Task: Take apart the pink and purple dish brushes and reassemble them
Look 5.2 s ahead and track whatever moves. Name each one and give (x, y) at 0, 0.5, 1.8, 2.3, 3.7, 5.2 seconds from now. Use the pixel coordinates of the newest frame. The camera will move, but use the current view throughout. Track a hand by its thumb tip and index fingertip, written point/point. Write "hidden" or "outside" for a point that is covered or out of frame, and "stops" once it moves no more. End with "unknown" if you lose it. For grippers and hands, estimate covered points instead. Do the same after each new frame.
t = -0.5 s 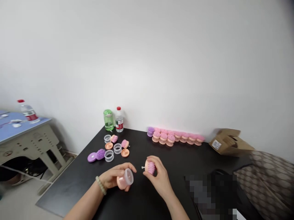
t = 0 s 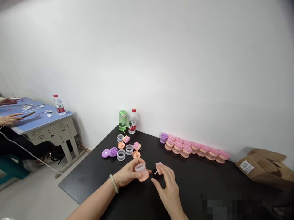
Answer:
pink bristle brush head: (159, 169) (165, 169) (165, 169) (156, 169) (141, 164) (139, 161)
clear plastic brush cylinder: (141, 169) (143, 175) (138, 168) (141, 170) hidden (128, 160)
peach round brush cap: (144, 176) (147, 182) (149, 180) (150, 180) hidden (132, 171)
pink bristle brush head: (187, 149) (187, 149) (187, 149) (187, 149) (186, 147) (162, 174)
clear plastic brush cylinder: (186, 153) (186, 153) (186, 153) (186, 153) hidden (155, 175)
left hand: (143, 178)/(145, 166) (149, 179)/(144, 172) (141, 176)/(144, 163) (150, 194)/(152, 175) (143, 173)/(146, 166) (156, 176)/(156, 175)
right hand: (154, 177)/(157, 166) (144, 182)/(146, 174) (151, 183)/(149, 174) (156, 186)/(155, 164) (183, 149)/(184, 142) (159, 181)/(161, 165)

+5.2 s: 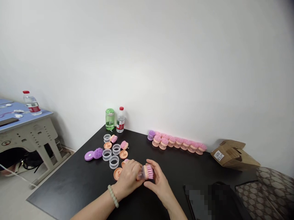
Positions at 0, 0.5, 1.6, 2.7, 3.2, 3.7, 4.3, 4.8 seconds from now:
pink bristle brush head: (148, 172) (149, 173) (151, 175) (148, 176) (148, 176) (143, 171) (136, 155) (136, 155)
clear plastic brush cylinder: (142, 173) (143, 174) (139, 172) (137, 171) (140, 174) (140, 160) (134, 147) (134, 147)
peach round brush cap: hidden hidden (143, 179) (151, 174) (157, 179) hidden hidden (142, 154)
left hand: (142, 174)/(142, 173) (144, 175)/(142, 175) (142, 182)/(143, 167) (138, 161)/(137, 169) (139, 176)/(144, 167) (134, 169)/(143, 163) (137, 173)/(141, 170) (138, 175)/(143, 171)
right hand: (145, 179)/(147, 162) (145, 176)/(146, 165) (148, 177)/(148, 164) (154, 175)/(149, 168) (158, 186)/(153, 170) (143, 177)/(144, 160) (141, 158)/(139, 147) (161, 145)/(165, 139)

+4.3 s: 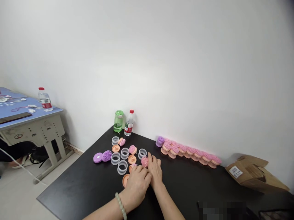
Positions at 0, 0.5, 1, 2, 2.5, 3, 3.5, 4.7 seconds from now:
pink bristle brush head: (175, 150) (174, 150) (172, 160) (162, 182) (163, 184) (162, 184) (163, 187) (163, 184)
clear plastic brush cylinder: (173, 153) (173, 153) (170, 164) (155, 186) (156, 187) (155, 185) (155, 187) (152, 182)
peach round brush cap: (172, 156) (172, 155) (169, 167) (150, 187) (150, 188) (149, 186) (149, 187) (157, 186)
left hand: (147, 182)/(151, 179) (148, 185)/(154, 181) (148, 186)/(154, 179) (155, 188)/(154, 182) (155, 190)/(156, 183) (156, 190)/(155, 182) (160, 193)/(153, 184) (162, 201)/(151, 176)
right hand: (149, 164)/(148, 153) (172, 153)/(175, 147) (169, 161)/(172, 157) (159, 184)/(158, 175) (160, 186)/(158, 176) (158, 190)/(158, 174) (157, 192)/(157, 181) (161, 188)/(162, 174)

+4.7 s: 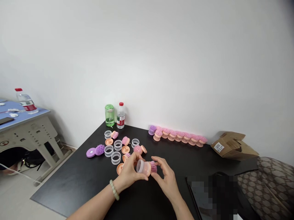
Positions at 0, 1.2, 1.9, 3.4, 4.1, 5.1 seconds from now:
pink bristle brush head: (153, 167) (149, 173) (145, 170) hidden hidden hidden
clear plastic brush cylinder: (142, 167) (142, 166) hidden (125, 163) (127, 162) (127, 162)
peach round brush cap: (147, 169) (159, 161) (151, 170) hidden (145, 159) (145, 159)
pink bristle brush head: (158, 133) (158, 133) (158, 133) (159, 152) (151, 166) (152, 168)
clear plastic brush cylinder: (157, 136) (157, 136) (157, 136) (155, 154) (145, 169) (145, 169)
peach round brush cap: (157, 139) (157, 139) (157, 139) (153, 156) (140, 171) (140, 170)
left hand: (151, 181)/(142, 162) (145, 164)/(139, 162) (144, 179)/(149, 169) (143, 176)/(149, 163) (146, 171)/(147, 163) (146, 172)/(146, 165)
right hand: (150, 171)/(152, 158) (160, 165)/(159, 161) (152, 177)/(148, 162) (156, 154)/(156, 147) (148, 169)/(148, 165) (146, 175)/(149, 156)

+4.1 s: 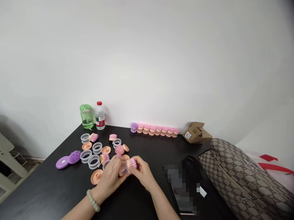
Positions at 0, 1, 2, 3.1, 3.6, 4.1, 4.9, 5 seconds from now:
pink bristle brush head: (132, 164) (132, 166) (133, 166) (134, 174) (140, 162) (142, 163) (140, 166) (140, 166)
clear plastic brush cylinder: (126, 168) (126, 168) (126, 168) (125, 173) (123, 166) (120, 165) (116, 162) (120, 165)
peach round brush cap: (121, 171) (121, 171) (121, 171) (120, 172) (118, 172) (123, 172) (136, 162) (145, 155)
left hand: (127, 170)/(127, 162) (127, 172)/(127, 164) (126, 170)/(128, 163) (130, 179)/(126, 171) (122, 167)/(125, 164) (125, 170)/(123, 161) (121, 159)/(119, 159) (125, 167)/(121, 160)
right hand: (129, 168)/(129, 164) (127, 175)/(129, 155) (129, 171)/(128, 160) (127, 185)/(127, 169) (137, 168)/(136, 158) (136, 163)/(138, 153) (135, 165)/(135, 158) (145, 158)/(145, 151)

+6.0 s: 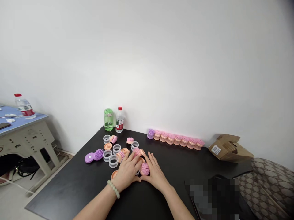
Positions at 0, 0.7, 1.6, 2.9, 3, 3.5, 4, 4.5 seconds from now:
pink bristle brush head: (136, 152) (129, 144) stops
peach round brush cap: (142, 152) (138, 144) stops
pink bristle brush head: hidden (136, 156) (125, 153) stops
pink bristle brush head: (145, 169) hidden (133, 153) (135, 155) stops
clear plastic brush cylinder: (137, 172) (131, 165) hidden hidden hidden hidden (130, 163) (130, 163)
peach round brush cap: (154, 167) (142, 155) stops
purple bristle brush head: (151, 132) (151, 132) (151, 142) (150, 170) (150, 169) (149, 168) (152, 169) (159, 165)
clear brush cylinder with purple cap: (150, 136) (150, 136) (148, 141) (141, 171) (141, 171) (141, 170) (142, 171) (140, 174)
left hand: (140, 182)/(145, 161) (137, 174)/(134, 153) (145, 184)/(144, 157) (145, 177)/(143, 167) (145, 176)/(144, 167) (145, 173)/(144, 167) (147, 176)/(145, 167) (140, 162)/(146, 169)
right hand: (143, 177)/(143, 152) (140, 153)/(141, 143) (151, 147)/(148, 142) (145, 177)/(146, 158) (147, 174)/(146, 162) (144, 176)/(146, 160) (146, 176)/(148, 164) (153, 171)/(155, 160)

